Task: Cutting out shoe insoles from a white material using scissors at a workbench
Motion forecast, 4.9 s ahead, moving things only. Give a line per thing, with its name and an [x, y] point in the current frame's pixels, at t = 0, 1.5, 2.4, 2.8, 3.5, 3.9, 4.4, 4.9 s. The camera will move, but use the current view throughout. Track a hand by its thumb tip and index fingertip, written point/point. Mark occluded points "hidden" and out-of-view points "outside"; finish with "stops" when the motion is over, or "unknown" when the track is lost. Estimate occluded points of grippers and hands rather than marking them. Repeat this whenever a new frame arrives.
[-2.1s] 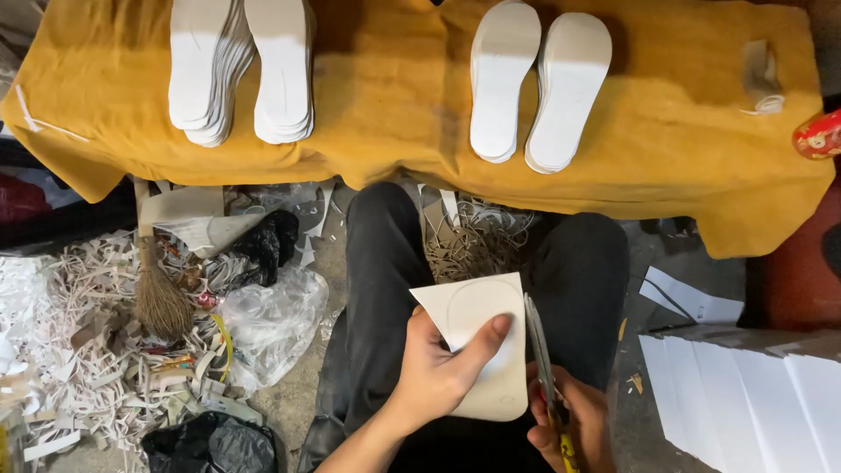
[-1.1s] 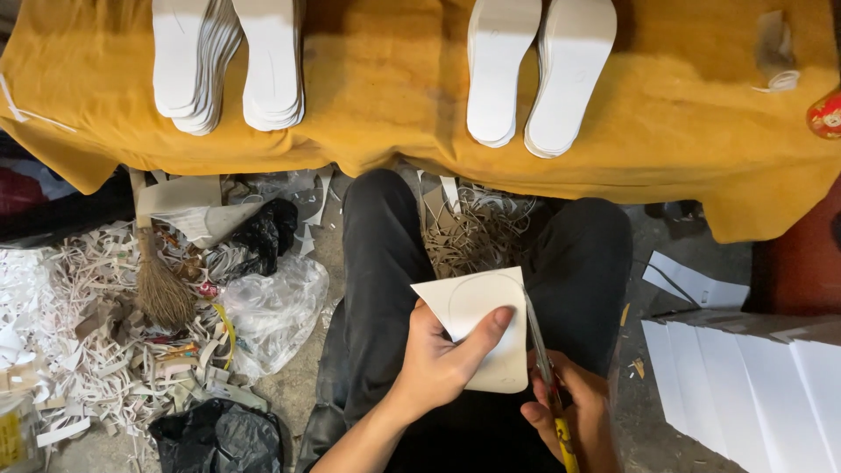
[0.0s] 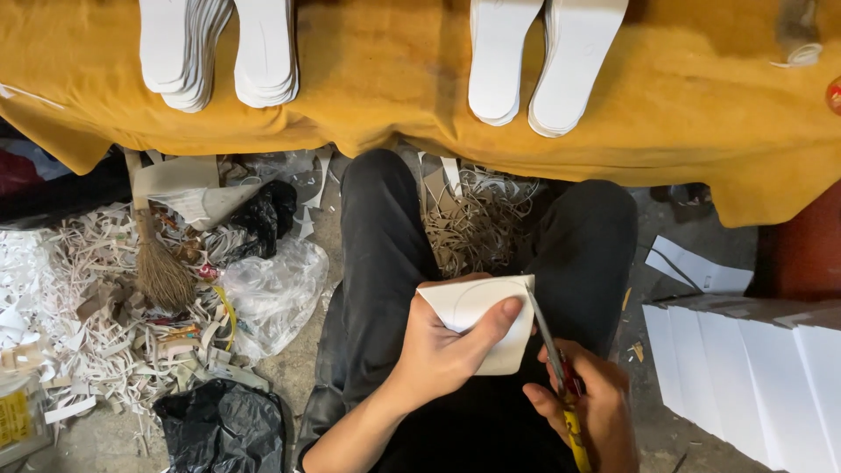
white insole sheet: [486, 315] [472, 360] [458, 356] [423, 325] [390, 307] [399, 303] [413, 298] [409, 283]
scissors with red and yellow handles: [560, 377] [581, 381] [590, 383] [571, 362] [538, 367] stops
left hand: [516, 302]/[490, 332] [524, 323]/[472, 341] [508, 343]/[441, 332] [414, 305]/[457, 307] [489, 273]/[504, 317] [495, 279]/[499, 317] [499, 277]/[516, 307] [497, 278]/[514, 300]
right hand: [526, 381]/[544, 364] [545, 396]/[572, 357] [555, 393]/[584, 363] [533, 361]/[558, 345] [502, 371]/[528, 356] [502, 369]/[524, 350] [508, 366]/[529, 363] [509, 368]/[531, 356]

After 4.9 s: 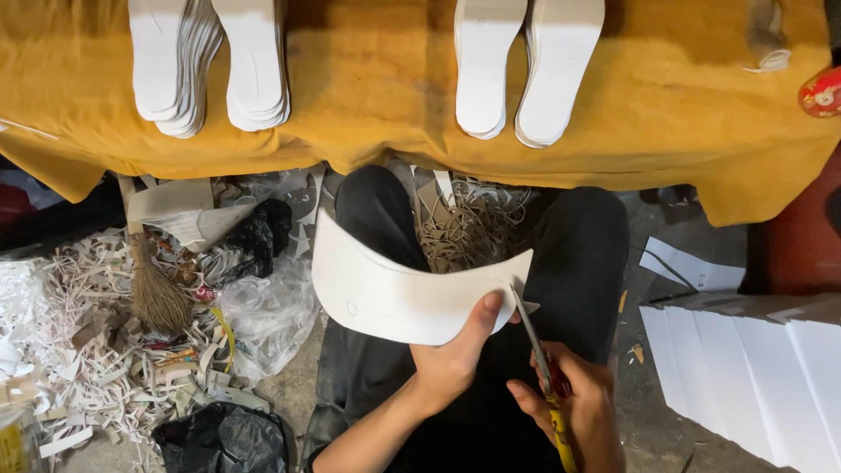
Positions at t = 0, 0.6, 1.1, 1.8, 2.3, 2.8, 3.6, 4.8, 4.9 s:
white insole sheet: [410, 302] [399, 290] [394, 261] [415, 242] [428, 239] [452, 240] [413, 204] [426, 214] [429, 216]
left hand: [496, 293]/[514, 314] [503, 301]/[505, 336] [499, 295]/[495, 327] [504, 311]/[494, 336] [502, 326]/[498, 332] [481, 291]/[451, 321] [468, 286]/[462, 323] [478, 292]/[458, 337] [480, 294]/[463, 338]
right hand: [513, 380]/[533, 366] [514, 384]/[536, 367] [515, 389]/[544, 375] [520, 395]/[545, 375] [520, 392]/[548, 378] [518, 391]/[544, 377] [504, 404]/[523, 375] [501, 394]/[521, 379] [502, 394]/[520, 369]

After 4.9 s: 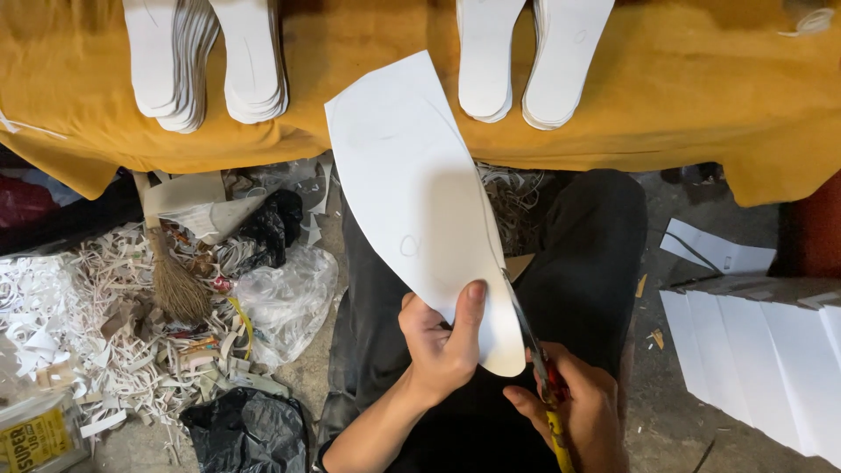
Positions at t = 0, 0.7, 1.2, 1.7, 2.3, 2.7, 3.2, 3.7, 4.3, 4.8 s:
white insole sheet: [423, 206] [448, 224] [431, 217] [439, 228] [445, 250] [444, 251] [457, 260] [457, 268] [467, 283] [469, 285]
scissors with red and yellow handles: [541, 368] [543, 372] [538, 371] [540, 373] [542, 373] [536, 363] [550, 443] [550, 450] stops
left hand: [478, 286]/[461, 332] [457, 271]/[456, 300] [460, 285]/[449, 325] [466, 288]/[447, 331] [482, 304]/[460, 349] [482, 303]/[470, 345] [491, 309]/[473, 349] [489, 283]/[477, 318] [499, 295]/[470, 345] [499, 298]/[468, 346]
right hand: [506, 386]/[527, 360] [511, 390]/[531, 375] [506, 399]/[518, 367] [509, 394]/[518, 371] [511, 382]/[512, 360] [510, 381]/[511, 362] [522, 378]/[518, 384] [520, 383]/[514, 370] [530, 365]/[513, 363] [535, 365]/[525, 385]

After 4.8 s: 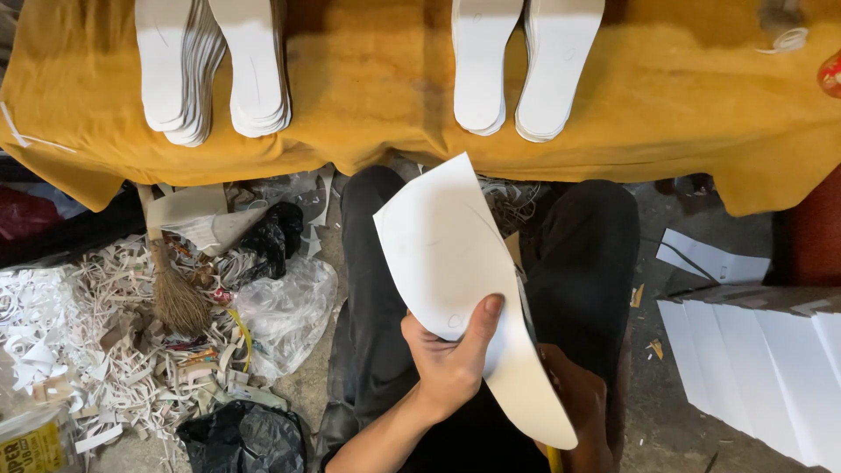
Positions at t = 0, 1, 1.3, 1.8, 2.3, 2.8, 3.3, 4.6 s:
white insole sheet: [464, 289] [465, 305] [465, 304] [473, 310] [485, 308] [499, 312] [507, 296] [481, 344]
scissors with red and yellow handles: [551, 453] [545, 369] [543, 368] [548, 367] [558, 359] [572, 356] [574, 365] [575, 366]
left hand: [492, 301]/[463, 348] [487, 306]/[479, 321] [486, 306]/[462, 337] [492, 313]/[469, 347] [502, 313]/[468, 353] [516, 318]/[472, 354] [515, 292]/[497, 320] [499, 307]/[456, 342]
right hand: [531, 369]/[521, 389] [540, 373]/[523, 372] [537, 377]/[526, 374] [524, 376]/[535, 372] [529, 373]/[543, 366] [540, 364]/[552, 355] [541, 373]/[556, 373] [540, 376]/[560, 370]

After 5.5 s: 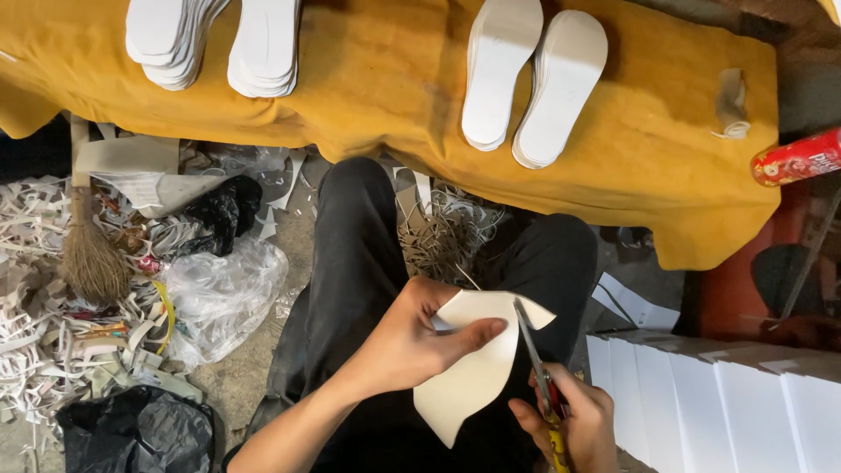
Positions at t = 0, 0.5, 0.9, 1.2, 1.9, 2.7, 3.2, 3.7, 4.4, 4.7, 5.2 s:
white insole sheet: [473, 361] [456, 373] [467, 344] [430, 329] [417, 322] [414, 310] [401, 310] [397, 311] [401, 295] [416, 273] [400, 258]
scissors with red and yellow handles: [543, 386] [549, 385] [550, 384] [522, 367] [509, 378] [516, 383] [523, 385] [525, 385] [531, 385] stops
left hand: [506, 323]/[443, 348] [501, 329]/[437, 341] [406, 310]/[461, 307] [449, 401]/[469, 373] [489, 313]/[497, 343] [496, 306]/[492, 334] [503, 314]/[489, 338] [509, 319]/[480, 341] [519, 320]/[503, 347] [503, 306]/[478, 322] [506, 310]/[481, 330]
right hand: [512, 397]/[533, 387] [515, 401]/[542, 374] [516, 385]/[537, 376] [487, 368]/[506, 361] [480, 389]/[494, 378] [483, 392]/[503, 384] [487, 391]/[510, 381] [484, 394]/[506, 376] [489, 392]/[516, 379] [494, 390]/[520, 383] [490, 399]/[523, 374]

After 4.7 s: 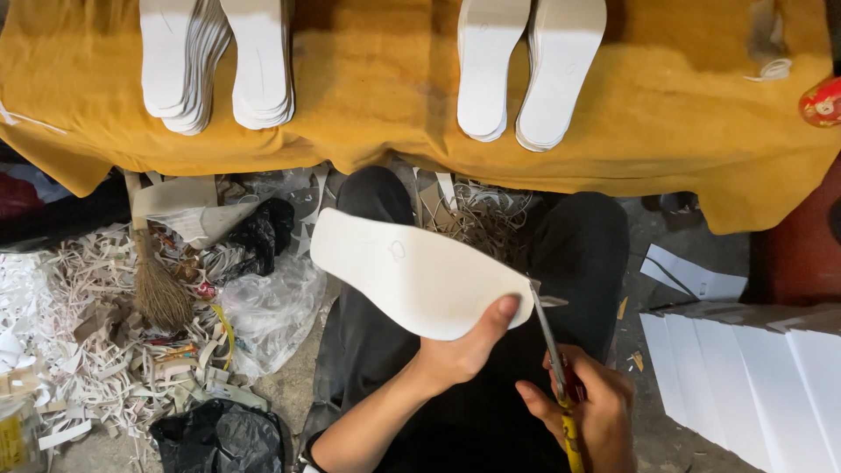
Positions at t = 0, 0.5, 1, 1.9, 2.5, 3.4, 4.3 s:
white insole sheet: [420, 276] [403, 263] [397, 260] [446, 257] [487, 282] [482, 49] [500, 43]
scissors with red and yellow handles: [560, 376] [561, 372] [569, 373] [574, 335] [584, 339] [557, 296] [555, 290]
left hand: [510, 299]/[490, 317] [513, 303]/[492, 325] [512, 303]/[488, 325] [540, 324]/[544, 281] [446, 243]/[442, 232] [427, 116]/[418, 127] [486, 103]/[450, 47]
right hand: [519, 382]/[548, 373] [517, 392]/[551, 364] [525, 383]/[562, 359] [555, 331]/[539, 330] [562, 327]/[555, 343] [548, 286]/[535, 286] [545, 278]/[533, 286]

